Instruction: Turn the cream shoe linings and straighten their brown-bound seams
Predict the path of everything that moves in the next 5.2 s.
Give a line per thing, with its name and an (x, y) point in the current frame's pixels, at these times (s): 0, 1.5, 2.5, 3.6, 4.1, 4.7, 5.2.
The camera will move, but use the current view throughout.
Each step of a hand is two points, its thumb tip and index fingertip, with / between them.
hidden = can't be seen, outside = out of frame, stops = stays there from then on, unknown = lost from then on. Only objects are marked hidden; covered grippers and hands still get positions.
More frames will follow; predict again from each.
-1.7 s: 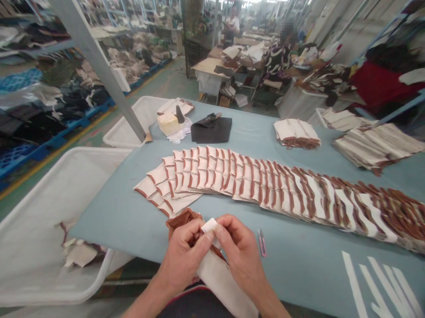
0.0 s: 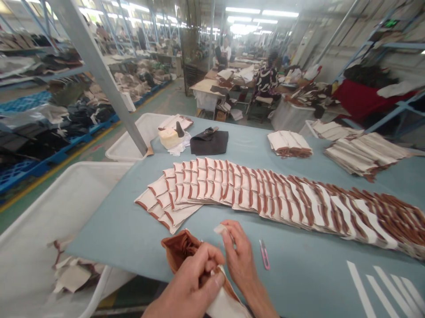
cream shoe lining with brown interior: (206, 283) (193, 252) (187, 264) (196, 262) (203, 285) (201, 282) (200, 278)
white fabric strip: (220, 230) (215, 250) (209, 257) (206, 262) (208, 271) (201, 265) (207, 261)
left hand: (224, 271)/(221, 271) (201, 245)/(208, 257) (192, 250)/(197, 260) (193, 254)/(197, 267) (197, 257)/(194, 268) (199, 249)/(185, 270) (193, 245)/(185, 260)
right hand: (224, 231)/(217, 237) (210, 244)/(212, 253) (201, 248)/(204, 257) (196, 253)/(205, 254) (198, 249)/(209, 259) (207, 244)/(206, 267) (215, 263)/(220, 278)

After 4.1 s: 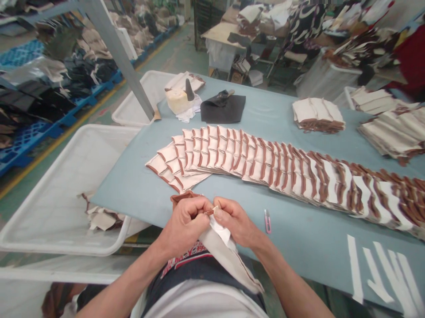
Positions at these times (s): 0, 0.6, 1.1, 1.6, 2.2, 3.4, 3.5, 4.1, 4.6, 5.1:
cream shoe lining with brown interior: (216, 240) (212, 238) (210, 234) (204, 220) (211, 238) (212, 230) (213, 231) (212, 237) (214, 212) (221, 248)
white fabric strip: (221, 230) (212, 223) (217, 221) (222, 242) (225, 266) (222, 249) (222, 248) (227, 262) (232, 282) (238, 309)
left hand: (209, 217)/(206, 226) (211, 210)/(196, 226) (204, 206)/(196, 218) (215, 199)/(205, 211) (216, 211)/(203, 227) (207, 211)/(218, 210) (208, 209)/(219, 209) (214, 217)/(203, 228) unknown
right hand: (212, 210)/(220, 219) (220, 206)/(217, 226) (225, 223)/(229, 235) (249, 250)/(247, 256) (202, 227)/(215, 210) (219, 199)/(229, 216) (219, 197)/(227, 214) (225, 215)/(228, 233) (213, 252)/(215, 247) (239, 298)/(240, 283)

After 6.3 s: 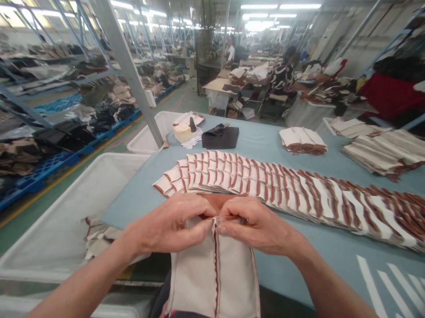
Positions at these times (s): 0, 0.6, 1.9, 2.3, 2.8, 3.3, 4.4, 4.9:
cream shoe lining with brown interior: (214, 263) (215, 260) (203, 260) (198, 264) (202, 265) (203, 268) (181, 247) (166, 259)
left hand: (205, 221)/(209, 230) (220, 224)/(212, 233) (212, 232)/(210, 241) (201, 227)/(205, 237) (201, 231)/(210, 235) (200, 241)/(211, 237) (188, 233)/(171, 244) (170, 218)/(146, 223)
right hand: (214, 227)/(228, 234) (228, 224)/(228, 224) (221, 229)/(227, 234) (218, 230)/(224, 237) (219, 238)/(223, 241) (219, 246)/(224, 250) (192, 236)/(197, 241) (199, 217)/(206, 217)

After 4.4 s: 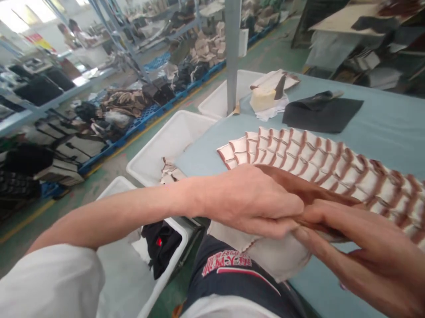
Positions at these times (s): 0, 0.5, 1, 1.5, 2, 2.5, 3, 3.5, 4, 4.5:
cream shoe lining with brown interior: (276, 234) (253, 235) (328, 260) (369, 307) (380, 301) (364, 291) (355, 292) (347, 290) (371, 302) (369, 296)
left hand: (293, 224)/(266, 224) (277, 196)/(246, 188) (324, 224)/(293, 207) (357, 233)/(362, 253) (385, 245)/(359, 251) (359, 232)/(341, 246) (364, 236)/(339, 245) (336, 225)/(340, 241) (348, 229)/(329, 235) (331, 226)/(346, 230)
right hand: (293, 229)/(297, 238) (299, 208)/(303, 210) (347, 241)/(363, 251) (365, 248)/(389, 256) (404, 255)/(415, 254) (378, 242)/(380, 252) (361, 241)/(361, 249) (348, 239)/(358, 248) (371, 253)/(389, 261) (374, 254)/(382, 263)

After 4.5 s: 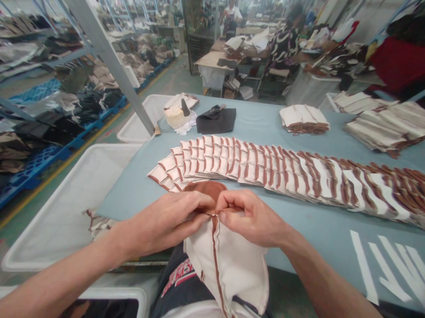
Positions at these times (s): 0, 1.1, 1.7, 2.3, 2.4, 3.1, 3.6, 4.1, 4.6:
cream shoe lining with brown interior: (224, 249) (218, 243) (224, 240) (226, 225) (223, 231) (222, 249) (219, 247) (222, 247) (216, 251)
left hand: (203, 214)/(211, 211) (216, 213)/(198, 226) (197, 204)/(172, 219) (215, 207)/(212, 213) (216, 211)/(210, 220) (220, 225)/(213, 236) (218, 223)/(211, 233) (212, 224)/(211, 236) (206, 230)/(213, 237)
right hand: (224, 219)/(227, 222) (220, 214)/(222, 222) (252, 196)/(256, 212) (219, 203)/(229, 205) (218, 208)/(228, 208) (224, 220)/(228, 220) (224, 221)/(228, 220) (222, 224)/(224, 224) (217, 228)/(219, 230)

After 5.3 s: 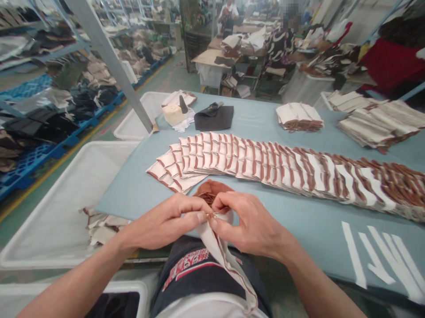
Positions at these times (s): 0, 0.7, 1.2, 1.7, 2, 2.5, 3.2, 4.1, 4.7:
cream shoe lining with brown interior: (218, 238) (217, 245) (213, 236) (218, 231) (216, 227) (212, 229) (217, 233) (218, 221) (215, 214)
left hand: (208, 215)/(211, 228) (194, 223)/(189, 234) (207, 213)/(204, 220) (208, 208)/(208, 216) (203, 207)/(202, 215) (200, 212)/(211, 214) (208, 213)/(211, 211) (212, 206)/(209, 212) (210, 191)/(206, 204)
right hand: (213, 219)/(220, 220) (215, 224)/(222, 229) (219, 217)/(227, 225) (222, 219)/(240, 220) (219, 208)/(233, 217) (223, 214)/(226, 222) (226, 222)/(228, 232) (222, 210)/(220, 210) (217, 196)/(216, 196)

